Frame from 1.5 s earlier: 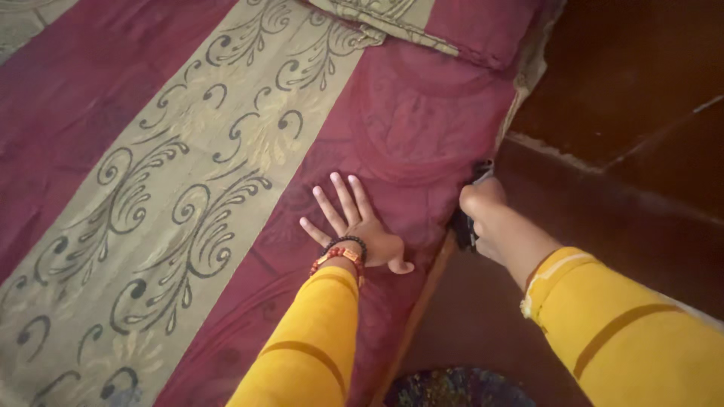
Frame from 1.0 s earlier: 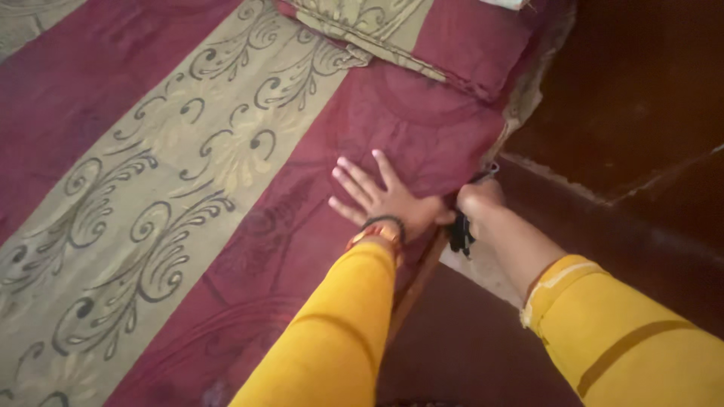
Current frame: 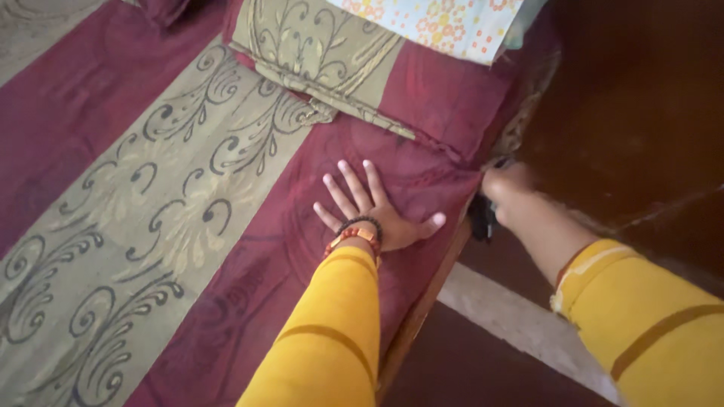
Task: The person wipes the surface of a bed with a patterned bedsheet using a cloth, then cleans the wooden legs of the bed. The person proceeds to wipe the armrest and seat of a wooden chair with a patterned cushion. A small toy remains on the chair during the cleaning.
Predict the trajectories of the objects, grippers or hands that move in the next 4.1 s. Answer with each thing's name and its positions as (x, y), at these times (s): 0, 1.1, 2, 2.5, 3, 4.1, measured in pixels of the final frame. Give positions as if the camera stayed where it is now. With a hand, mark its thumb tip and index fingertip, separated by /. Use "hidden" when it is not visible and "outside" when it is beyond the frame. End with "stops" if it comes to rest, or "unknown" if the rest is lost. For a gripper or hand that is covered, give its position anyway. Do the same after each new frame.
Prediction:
black and grey cloth: (482, 213) (479, 219) (443, 259) (438, 289) (428, 298) (364, 402)
left hand: (445, 225)/(361, 162) (440, 212)/(361, 159) (437, 210)/(362, 157) (403, 280)/(345, 205) (368, 333)/(310, 261) outside
right hand: (483, 167)/(491, 171) (471, 186)/(525, 161) (425, 274)/(463, 242) (436, 257)/(467, 232) (423, 274)/(468, 242) (365, 374)/(405, 339)

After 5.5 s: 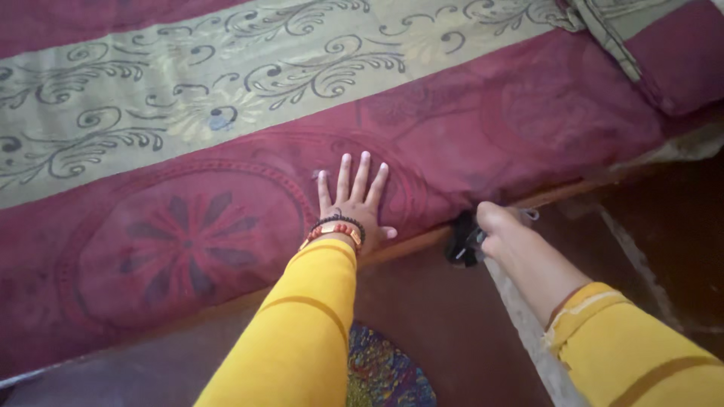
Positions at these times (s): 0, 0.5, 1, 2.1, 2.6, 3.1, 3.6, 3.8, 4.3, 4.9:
black and grey cloth: (465, 236) (458, 236) (418, 252) (280, 301) (302, 287) (177, 337) outside outside (17, 388) outside
left hand: (395, 234)/(384, 163) (386, 235)/(382, 174) (263, 283)/(294, 235) (168, 314)/(166, 264) (163, 309)/(168, 263) (81, 373)/(73, 333) outside/(2, 386) outside (33, 365)/(15, 382) (12, 367)/outside
right hand: (472, 212)/(482, 205) (476, 209)/(488, 203) (444, 226)/(458, 220) (341, 262)/(351, 253) (316, 274)/(323, 263) (175, 336)/(172, 327) outside/(11, 405) outside outside (18, 327)/outside

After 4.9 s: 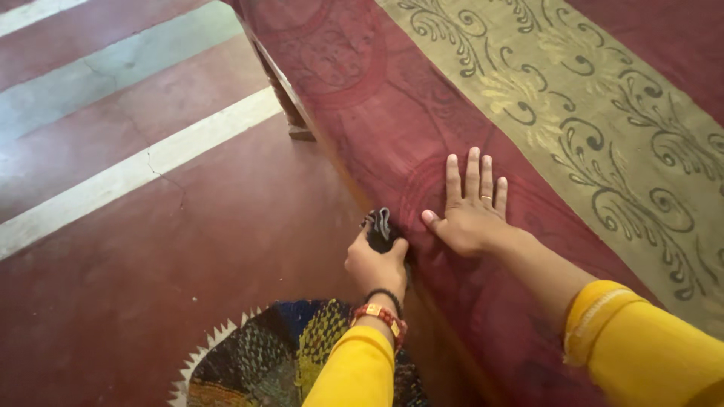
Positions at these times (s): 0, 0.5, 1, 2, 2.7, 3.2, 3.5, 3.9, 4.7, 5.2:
black and grey cloth: (381, 231) (361, 194) (336, 151) (306, 109) (307, 113) (314, 119) (327, 141) (308, 118) (295, 94) (281, 75)
left hand: (403, 240)/(380, 223) (382, 203)/(359, 191) (354, 161)/(333, 146) (321, 120)/(305, 113) (322, 121)/(309, 118) (331, 128)/(317, 128) (315, 118)/(326, 126) (321, 118)/(317, 118) (308, 97)/(291, 90) (284, 73)/(276, 70)
right hand: (424, 215)/(456, 155) (384, 198)/(417, 137) (351, 161)/(390, 94) (339, 148)/(379, 78) (342, 150)/(381, 79) (340, 150)/(382, 78) (339, 139)/(375, 76) (320, 73)/(352, 23) (301, 66)/(329, 3) (305, 66)/outside

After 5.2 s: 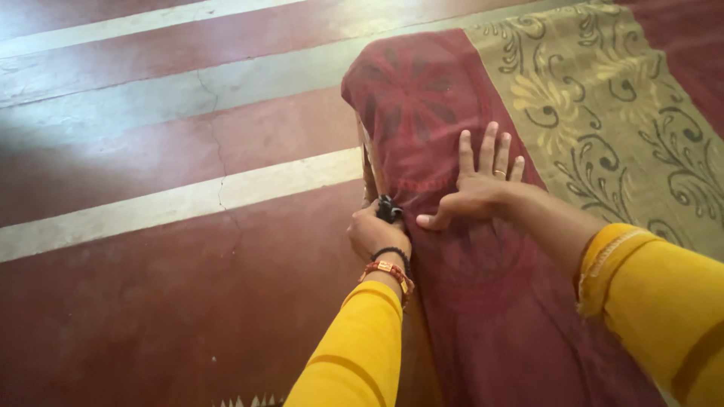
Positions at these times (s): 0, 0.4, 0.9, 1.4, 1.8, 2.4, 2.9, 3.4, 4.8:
black and grey cloth: (388, 210) (384, 189) (379, 174) (376, 166) (376, 171) (376, 177) (375, 152) (366, 121) (369, 109)
left hand: (392, 211)/(384, 202) (388, 191)/(377, 185) (370, 170)/(375, 177) (370, 164)/(372, 170) (370, 164)/(370, 173) (386, 173)/(375, 180) (379, 150)/(371, 148) (366, 114)/(366, 121) (360, 110)/(362, 111)
right hand: (422, 224)/(474, 129) (426, 228)/(467, 124) (424, 228)/(467, 124) (422, 227)/(468, 123) (417, 189)/(465, 127) (420, 180)/(466, 122) (413, 124)/(460, 77) (410, 95)/(472, 82) (429, 89)/(462, 58)

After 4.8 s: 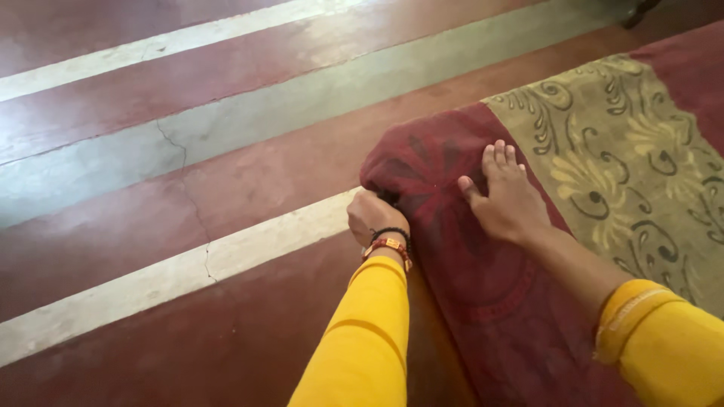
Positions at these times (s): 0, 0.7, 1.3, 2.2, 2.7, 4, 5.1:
black and grey cloth: (387, 199) (380, 198) (379, 201) (380, 201) (380, 201) (382, 195) (376, 137)
left hand: (377, 202)/(379, 201) (371, 200)/(375, 201) (379, 197)/(376, 204) (382, 198)/(373, 204) (384, 194)/(374, 204) (376, 186)/(378, 195) (383, 140)/(366, 139)
right hand: (458, 182)/(489, 142) (457, 198)/(486, 157) (449, 196)/(480, 145) (424, 189)/(434, 143) (413, 187)/(431, 136) (444, 144)/(492, 105) (429, 159)/(473, 114)

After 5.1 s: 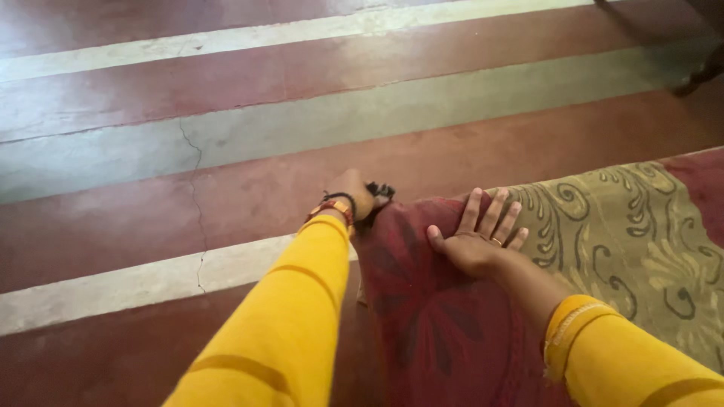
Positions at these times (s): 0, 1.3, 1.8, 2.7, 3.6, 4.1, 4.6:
black and grey cloth: (378, 196) (379, 188) (377, 196) (491, 199) (514, 189) (584, 169) (555, 186)
left hand: (384, 200)/(368, 195) (427, 194)/(429, 192) (422, 200)/(418, 201) (503, 198)/(480, 203) (525, 191)/(509, 200) (596, 174)/(573, 182) (577, 184)/(554, 193)
right hand: (427, 232)/(483, 191) (430, 233)/(482, 194) (426, 238)/(472, 195) (569, 211)/(630, 207) (611, 174)/(671, 172) (624, 169)/(678, 168) (626, 170)/(680, 168)

